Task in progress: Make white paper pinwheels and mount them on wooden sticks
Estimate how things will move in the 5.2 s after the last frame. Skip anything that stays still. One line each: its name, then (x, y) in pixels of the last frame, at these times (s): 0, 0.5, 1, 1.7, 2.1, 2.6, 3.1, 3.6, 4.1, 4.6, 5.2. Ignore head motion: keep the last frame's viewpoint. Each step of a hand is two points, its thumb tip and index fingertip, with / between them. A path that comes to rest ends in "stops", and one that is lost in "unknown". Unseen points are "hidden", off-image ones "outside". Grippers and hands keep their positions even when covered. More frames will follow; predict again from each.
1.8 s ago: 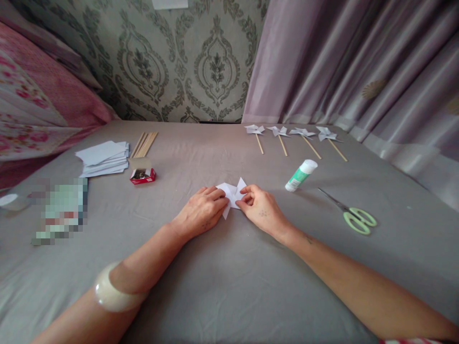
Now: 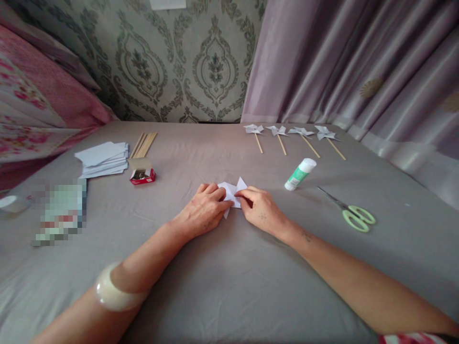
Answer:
left hand: (226, 208)/(232, 207) (226, 209)/(229, 210) (213, 190)/(220, 190) (246, 234)/(240, 237) (234, 220)/(227, 225) (230, 216)/(228, 219) (223, 204)/(226, 205) (221, 206)/(227, 207) (231, 209)/(233, 207) stops
right hand: (242, 197)/(233, 197) (240, 204)/(235, 208) (241, 201)/(231, 202) (258, 189)/(257, 190) (253, 197)/(251, 198) (246, 204)/(242, 207) (239, 210)/(236, 203) (238, 209)/(236, 210) (238, 206)/(237, 211) (239, 198)/(235, 200) (237, 196)/(237, 193)

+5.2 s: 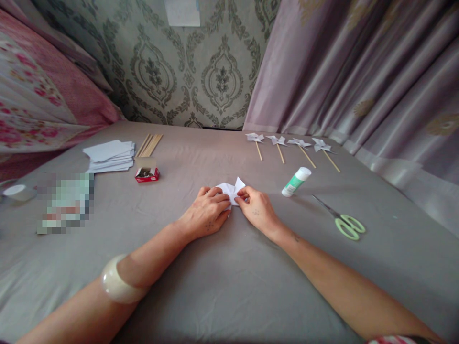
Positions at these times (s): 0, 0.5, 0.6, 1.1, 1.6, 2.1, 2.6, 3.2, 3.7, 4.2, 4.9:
left hand: (230, 211)/(232, 210) (230, 211)/(231, 209) (230, 211)/(232, 208) (230, 211)/(234, 208) (229, 211)/(234, 208) (230, 211)/(234, 209) (228, 208)/(232, 211) (204, 180)/(208, 182) stops
right hand: (236, 199)/(236, 196) (236, 198)/(236, 195) (236, 198)/(236, 195) (236, 198)/(236, 196) (236, 197)/(236, 196) (236, 197)/(230, 197) (235, 198)/(230, 200) (237, 196)/(232, 201) (245, 193)/(231, 195) (241, 194)/(230, 197) (238, 195)/(234, 195)

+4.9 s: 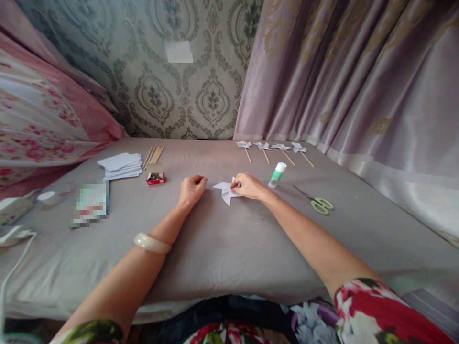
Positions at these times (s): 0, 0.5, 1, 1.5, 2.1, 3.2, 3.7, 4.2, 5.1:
white paper pinwheel: (227, 190) (230, 188) (231, 180) (232, 178) (228, 187) (223, 186) stops
green and white glue stick: (277, 175) (277, 175) (277, 175) (277, 175) (277, 175) (277, 175) (277, 175) (242, 170) (184, 162)
left hand: (205, 179)/(208, 182) (209, 185)/(212, 181) (212, 191)/(216, 181) (206, 186)/(210, 184) (186, 182)/(190, 181) (154, 179)/(160, 182) (155, 180)/(159, 182) (157, 180)/(159, 181) (174, 174)/(173, 179)
right hand: (234, 189)/(231, 190) (242, 200)/(240, 196) (243, 189)/(238, 182) (244, 191)/(242, 185) (244, 195)/(241, 191) (246, 188)/(247, 192) (249, 185)/(251, 190) unknown

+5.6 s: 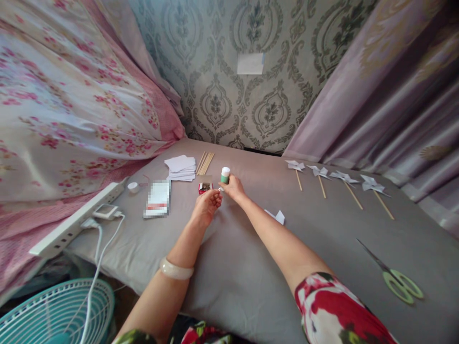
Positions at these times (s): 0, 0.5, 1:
left hand: (219, 191)/(218, 193) (222, 192)/(221, 193) (266, 221)/(264, 220)
right hand: (219, 183)/(223, 180) (231, 189)/(231, 185) (274, 217)/(269, 212)

